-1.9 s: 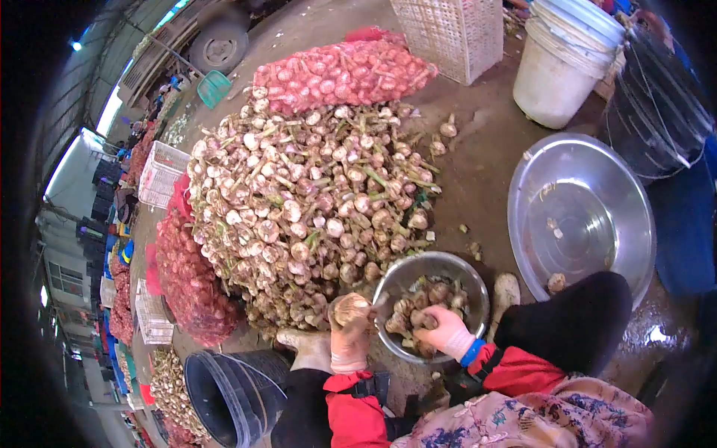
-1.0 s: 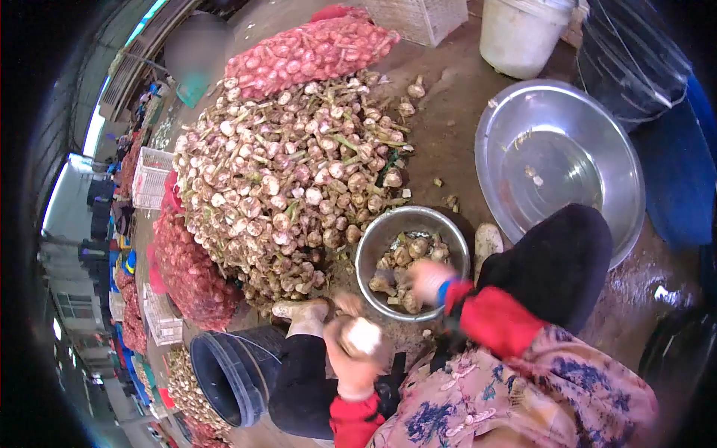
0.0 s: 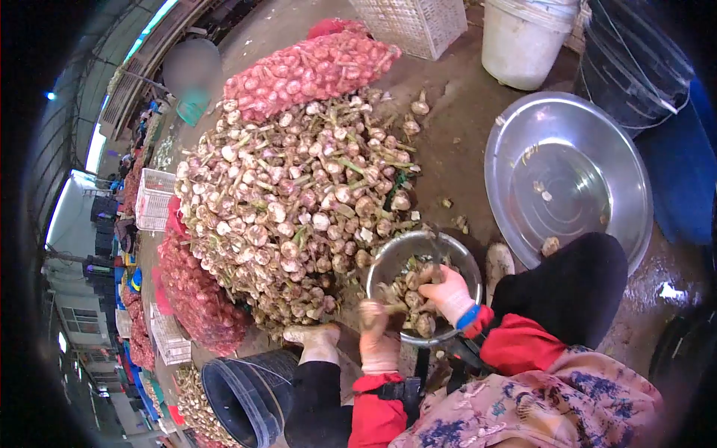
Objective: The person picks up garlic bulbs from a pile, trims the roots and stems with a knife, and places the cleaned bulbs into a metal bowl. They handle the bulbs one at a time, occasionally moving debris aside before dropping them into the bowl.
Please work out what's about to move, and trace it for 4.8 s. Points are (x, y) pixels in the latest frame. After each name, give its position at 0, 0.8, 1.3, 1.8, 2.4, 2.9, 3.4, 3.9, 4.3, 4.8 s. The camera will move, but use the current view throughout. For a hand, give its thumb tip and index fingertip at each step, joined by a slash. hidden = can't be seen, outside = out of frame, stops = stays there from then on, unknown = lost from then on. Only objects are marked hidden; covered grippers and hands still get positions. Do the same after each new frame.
wide-bladed knife: (436, 267) (429, 256) (427, 258) (423, 257) (418, 270) (417, 270) (413, 285) (378, 392) (386, 384) (375, 376)
garlic bulb: hidden (329, 212) (206, 388) hidden hidden hidden hidden hidden hidden hidden
garlic bulb: hidden hidden hidden hidden hidden (306, 265) (335, 308) (367, 373) (373, 373) (326, 373)
left hand: (386, 316)/(378, 302) (338, 216)/(323, 209) (216, 394)/(194, 392) outside (235, 260)/(222, 259) (329, 266)/(312, 258) (349, 312)/(330, 294) (386, 376)/(360, 359) (396, 378)/(370, 365) (330, 379)/(328, 358)
right hand: (422, 287)/(422, 278) (408, 281)/(409, 276) (408, 293)/(410, 281) (407, 296)/(408, 286) (402, 298)/(404, 289) (400, 297)/(402, 289) (398, 313)/(396, 301) (412, 366)/(399, 362) (412, 351)/(403, 344) (394, 362)/(385, 355)

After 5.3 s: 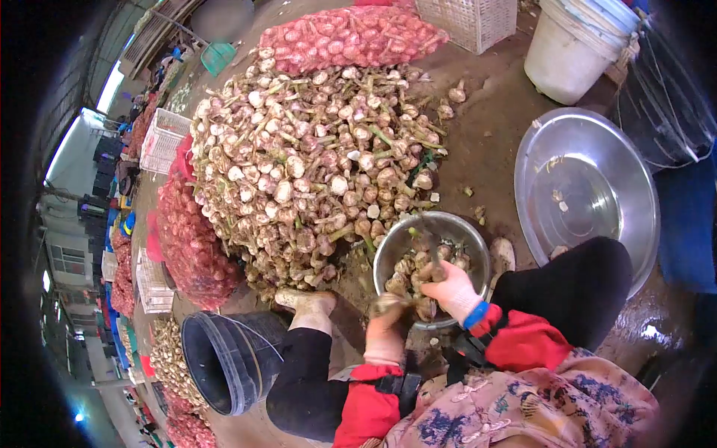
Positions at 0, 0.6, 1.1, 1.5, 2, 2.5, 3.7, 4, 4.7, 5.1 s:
wide-bladed knife: (435, 260) (442, 241) (417, 272) (379, 360) (366, 358) (369, 354) (431, 245) (435, 240) (424, 283) (388, 350)
garlic bulb: hidden (361, 220) (366, 288) (377, 342) (357, 360) (322, 351) hidden hidden hidden hidden
garlic bulb: hidden hidden hidden hidden hidden hidden (355, 268) (326, 255) (384, 315) (372, 337)
left hand: (400, 308)/(400, 295) (365, 214)/(369, 220) (381, 293)/(367, 277) (404, 354)/(375, 328) (380, 365)/(349, 354) (321, 365)/(321, 337) (363, 263)/(348, 270) (339, 260)/(318, 254) (406, 331)/(379, 297) (391, 353)/(358, 321)
right hand: (422, 289)/(423, 277) (419, 275)/(421, 268) (415, 299)/(412, 289) (418, 342)/(406, 335) (404, 332)/(393, 327) (387, 343)/(380, 332) (414, 287)/(412, 277) (416, 284)/(414, 271) (407, 329)/(393, 307) (421, 339)/(412, 332)

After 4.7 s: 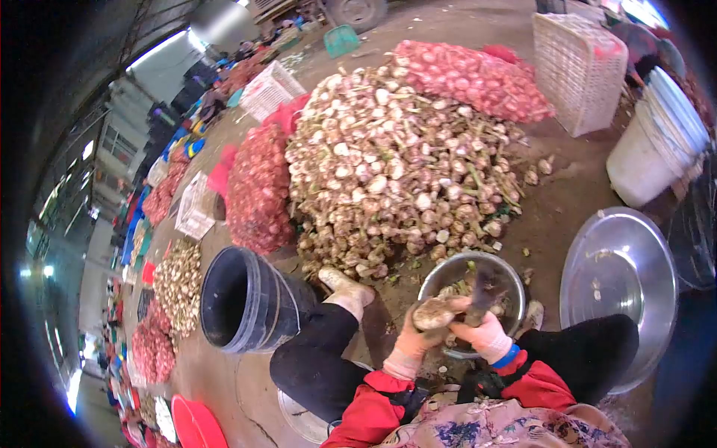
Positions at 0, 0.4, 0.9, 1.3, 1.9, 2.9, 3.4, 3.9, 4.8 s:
wide-bladed knife: (482, 297) (421, 346) (413, 358) (465, 288) (415, 333) (485, 275) (457, 290) (415, 350) (442, 314)
garlic bulb: (432, 315) (415, 330) (418, 337) (420, 364) (385, 306) hidden hidden hidden hidden
garlic bulb: hidden hidden hidden hidden hidden (408, 225) (433, 277) (427, 331) (418, 321)
left hand: (447, 334)/(434, 300) (426, 348)/(407, 312) (435, 356)/(416, 324) (433, 381)/(411, 335) (382, 319)/(398, 297) (413, 241)/(414, 223) (437, 290)/(433, 262) (440, 342)/(425, 317) (418, 330)/(433, 308)
right hand: (452, 330)/(449, 308) (453, 348)/(448, 339) (449, 352)/(444, 344) (469, 314)/(471, 307) (434, 331)/(433, 321) (461, 295)/(462, 293) (460, 307)/(464, 297) (452, 343)/(448, 334) (455, 330)/(453, 319)

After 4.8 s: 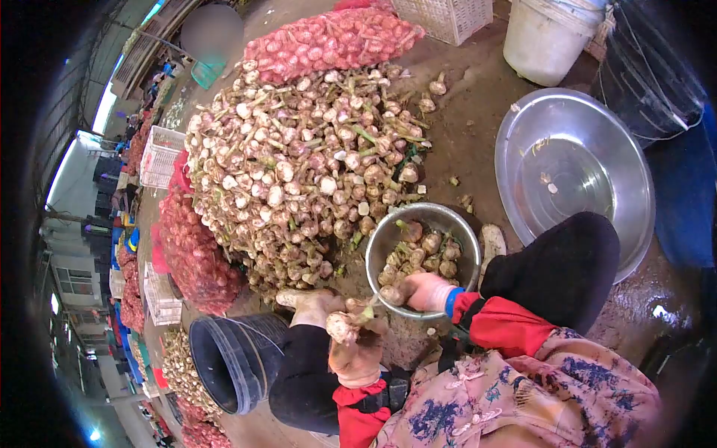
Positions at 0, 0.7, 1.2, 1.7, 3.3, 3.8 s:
wide-bladed knife: (387, 291) (422, 233) (411, 238) (400, 248) (409, 260) (363, 341)
garlic bulb: hidden hidden hidden (354, 219) (390, 379) (310, 337)
left hand: (345, 336)/(352, 306) (348, 225)/(325, 236) (352, 222)/(346, 221) (364, 228)/(343, 221) (392, 379)/(376, 348) (335, 323)/(332, 317)
right hand: (408, 300)/(401, 290) (403, 262)/(405, 254) (397, 269)/(398, 262) (392, 275)/(394, 267) (424, 283)/(422, 275) (392, 323)/(382, 315)

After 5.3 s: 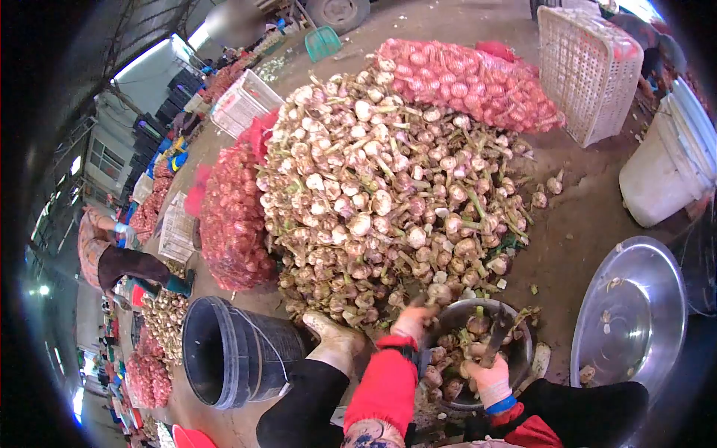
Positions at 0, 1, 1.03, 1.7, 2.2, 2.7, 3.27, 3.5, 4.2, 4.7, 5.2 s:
wide-bladed knife: (496, 336) (415, 439) (412, 441) (490, 344) (421, 417) (505, 338) (489, 340) (529, 343) (408, 439) (414, 431) (441, 413)
garlic bulb: (426, 305) (415, 422) (416, 423) (404, 439) (396, 407) hidden hidden hidden hidden hidden hidden
garlic bulb: hidden hidden hidden hidden hidden hidden (414, 292) (470, 353) (418, 426) (422, 425) (397, 414)
garlic bulb with thick stem: (439, 295) (504, 331) stops
left hand: (437, 308)/(435, 295) (433, 441)/(415, 408) (434, 442)/(414, 409) outside/(401, 422) (391, 421)/(406, 395) (440, 349)/(433, 343) (416, 303)/(413, 289) (466, 369)/(468, 330) (437, 439)/(421, 411) (443, 434)/(421, 412) (413, 429)/(395, 390)
right hand: (469, 364)/(474, 352) (460, 435)/(452, 426) (458, 435)/(450, 427) (482, 373)/(485, 364) (450, 417)/(447, 405) (477, 367)/(482, 356) (462, 370)/(467, 361) (486, 363)/(493, 345) (453, 433)/(448, 427) (452, 417)/(448, 410) (458, 411)/(458, 403)

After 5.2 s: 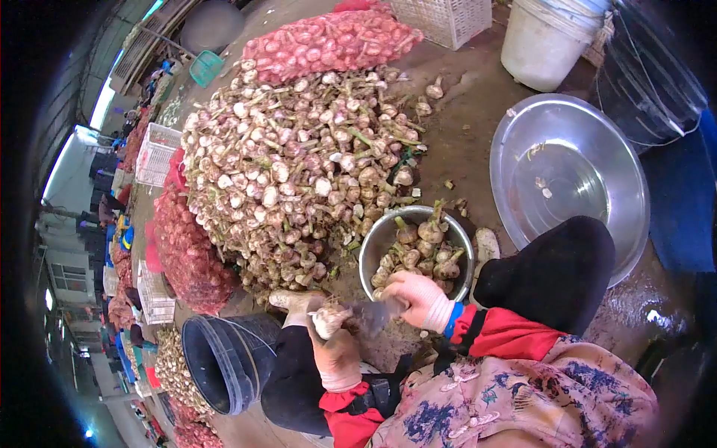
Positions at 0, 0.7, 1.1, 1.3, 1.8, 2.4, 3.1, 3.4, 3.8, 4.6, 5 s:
wide-bladed knife: (375, 312) (423, 231) (414, 243) (401, 243) (381, 280) (371, 349) (371, 324) (379, 277) (421, 237) (413, 227) (369, 316)
garlic bulb: (327, 321) (392, 289) hidden hidden hidden hidden hidden hidden hidden hidden hidden
garlic bulb: hidden hidden hidden (316, 242) (367, 305) (365, 328) (324, 317) (337, 314) hidden hidden hidden
garlic bulb: hidden hidden hidden hidden hidden hidden hidden hidden hidden (387, 275) (356, 324)
left hand: (345, 330)/(319, 302) (393, 287)/(389, 280) (313, 243)/(292, 237) (313, 244)/(311, 244) (391, 318)/(369, 284) (390, 333)/(360, 316) (332, 329)/(325, 305) (342, 325)/(344, 303) (336, 269)/(326, 265) (384, 293)/(373, 263) (379, 332)/(350, 306)
right hand: (393, 307)/(386, 297) (414, 263)/(416, 252) (400, 267)/(404, 258) (392, 272)/(395, 261) (384, 304)/(372, 285) (403, 321)/(396, 316) (394, 313)/(386, 303) (404, 299)/(396, 286) (410, 262)/(414, 251) (392, 266)/(389, 257) (397, 314)/(388, 303)

